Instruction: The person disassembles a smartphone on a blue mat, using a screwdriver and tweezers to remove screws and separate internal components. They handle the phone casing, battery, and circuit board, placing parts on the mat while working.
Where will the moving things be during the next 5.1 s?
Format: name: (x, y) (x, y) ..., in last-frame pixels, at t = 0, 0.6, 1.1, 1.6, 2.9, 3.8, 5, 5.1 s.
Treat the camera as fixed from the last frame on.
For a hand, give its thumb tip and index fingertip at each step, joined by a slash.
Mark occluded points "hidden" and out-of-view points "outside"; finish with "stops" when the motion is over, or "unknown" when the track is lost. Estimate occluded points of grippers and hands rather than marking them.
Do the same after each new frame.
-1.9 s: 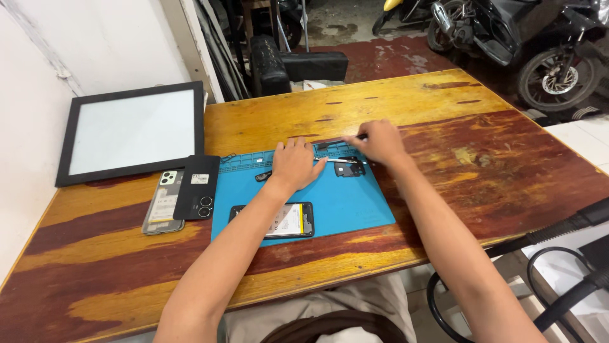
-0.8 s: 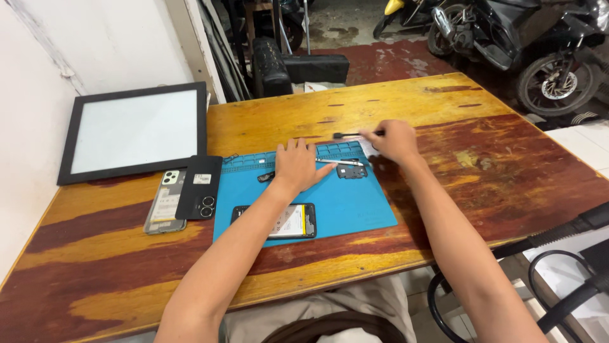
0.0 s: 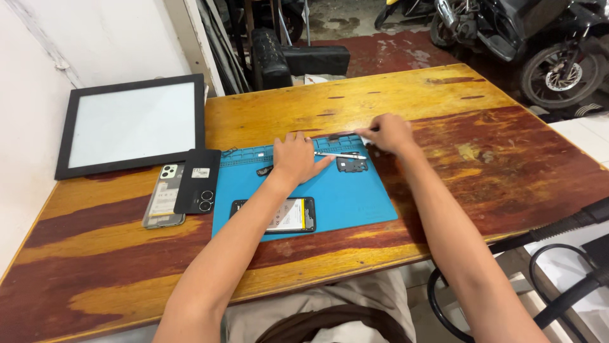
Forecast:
black cleaning brush: (360, 132) (370, 133) (372, 129) (363, 126) (395, 121) (380, 126) (351, 129) (355, 130)
left hand: (332, 160)/(305, 147) (330, 159)/(302, 147) (329, 156)/(302, 136) (328, 155)/(304, 145) (325, 152)/(305, 139) (327, 156)/(323, 149) (287, 140)/(283, 139) (286, 141)/(282, 141)
right hand: (356, 134)/(373, 137) (366, 135)/(380, 136) (366, 130)/(384, 128) (357, 128)/(377, 125) (385, 125)/(409, 123) (367, 130)/(393, 128) (354, 119)/(365, 128) (359, 119)/(368, 126)

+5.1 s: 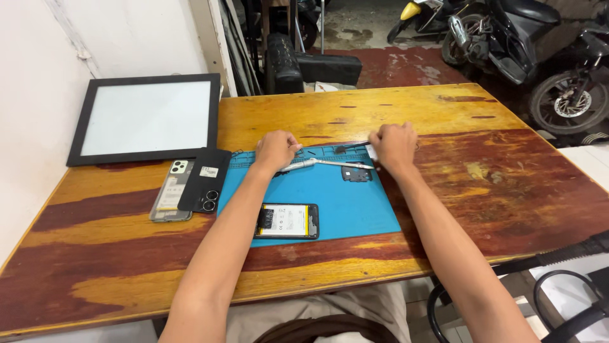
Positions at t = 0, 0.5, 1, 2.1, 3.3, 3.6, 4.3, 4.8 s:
black cleaning brush: (367, 143) (343, 137) (345, 134) (372, 140) (370, 141) (375, 144) (383, 144) (383, 144)
metal tweezers: (344, 164) (344, 164) (344, 164) (344, 164) (344, 164) (344, 164) (327, 163) (320, 156)
left hand: (299, 148)/(294, 148) (306, 141)/(302, 145) (306, 152)/(298, 154) (293, 129)/(286, 149) (296, 142)/(291, 147) stops
right hand: (372, 133)/(380, 140) (351, 123)/(360, 130) (344, 122)/(359, 137) (347, 140)/(358, 139) (367, 146)/(367, 138) (385, 155)/(379, 141) (343, 155)/(344, 152) (344, 148)/(347, 148)

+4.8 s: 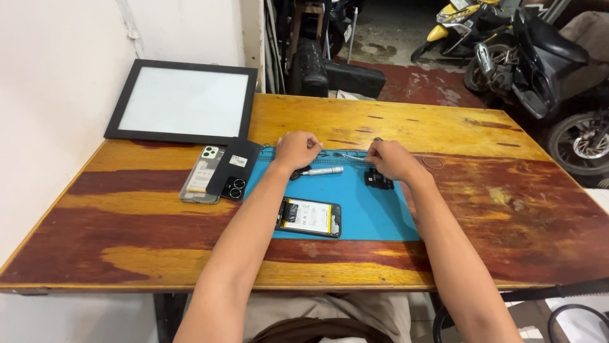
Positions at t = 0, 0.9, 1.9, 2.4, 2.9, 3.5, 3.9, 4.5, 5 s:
metal tweezers: (362, 159) (336, 150) (324, 148) (328, 151) (338, 149) (346, 148) stops
left hand: (321, 146)/(318, 149) (334, 152)/(338, 148) (321, 147)/(331, 141) (321, 148)/(322, 145) stops
right hand: (369, 159)/(371, 158) (334, 143)/(336, 145) (327, 138)/(341, 146) (331, 145)/(338, 146) (342, 151)/(343, 149) (353, 151)/(353, 146) (353, 155)/(349, 150) (356, 153)/(353, 149) (353, 157)/(349, 152)

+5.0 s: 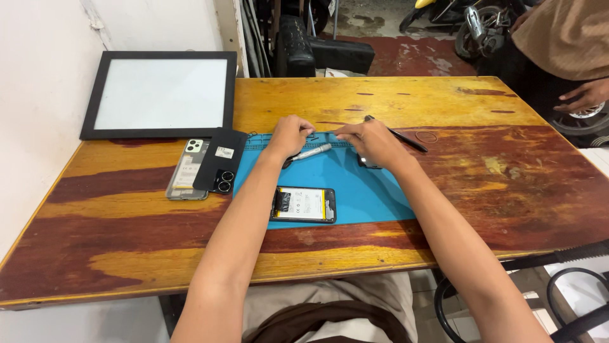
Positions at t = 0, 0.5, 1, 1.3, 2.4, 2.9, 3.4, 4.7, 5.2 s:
metal tweezers: (335, 131) (332, 134) (332, 132) (331, 134) (331, 133) (332, 131) (312, 130) (310, 123) (309, 122)
small circuit board with flex cable: (313, 137) (312, 139) (311, 138) (311, 138) (306, 139) (299, 143) (298, 140) stops
left hand: (310, 131)/(313, 129) (309, 131)/(312, 128) (309, 129)/(311, 127) (310, 129)/(312, 126) (301, 131)/(304, 129) (289, 135)/(289, 126) (278, 144)/(281, 132) (277, 143)/(278, 138) (277, 142)/(277, 137)
right hand: (340, 138)/(336, 134) (338, 142)/(335, 137) (340, 140)/(335, 136) (338, 146)/(335, 140) (338, 134)/(335, 130) (331, 131)/(328, 130) (313, 128)/(309, 128) (312, 113)/(306, 123) (313, 113)/(306, 121)

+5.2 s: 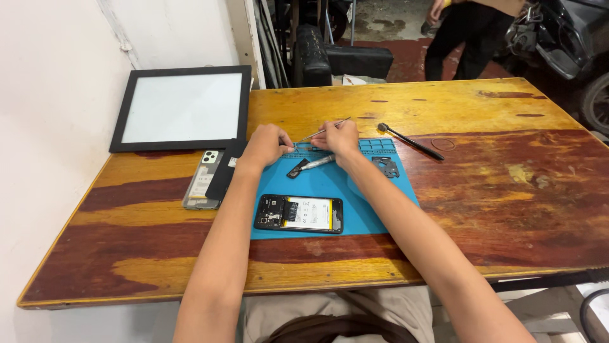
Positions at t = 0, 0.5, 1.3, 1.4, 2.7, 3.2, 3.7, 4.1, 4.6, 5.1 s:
metal tweezers: (323, 131) (326, 130) (319, 132) (321, 131) (348, 128) (340, 132) (335, 133) (330, 132) (318, 135) (321, 132)
right hand: (326, 121)/(320, 129) (327, 121)/(322, 128) (321, 119)/(316, 129) (322, 119)/(317, 129) (349, 121)/(343, 127) (342, 121)/(336, 129) (338, 123)/(331, 129) (332, 122)/(327, 129) (326, 122)/(320, 129) (326, 123)/(320, 129)

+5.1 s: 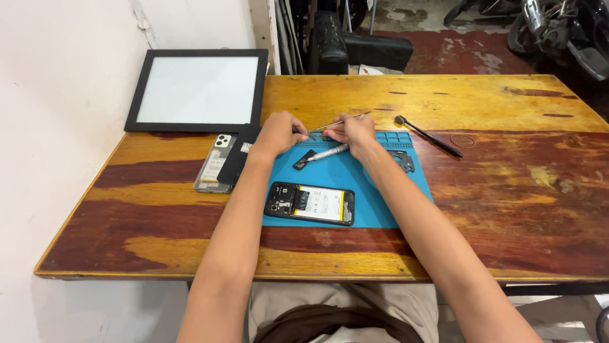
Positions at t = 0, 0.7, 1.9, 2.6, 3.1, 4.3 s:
metal tweezers: (338, 123) (348, 126) (378, 133) (375, 134) (373, 133) (359, 132)
left hand: (305, 139)/(306, 133) (306, 140)/(307, 134) (342, 143)/(335, 129) (308, 141)/(301, 131) (312, 145)/(313, 132) (310, 145)/(309, 129)
right hand: (343, 113)/(337, 120) (349, 124)/(346, 125) (385, 136)/(378, 131) (386, 133)/(374, 128) (377, 135)/(370, 130) (366, 132)/(358, 130)

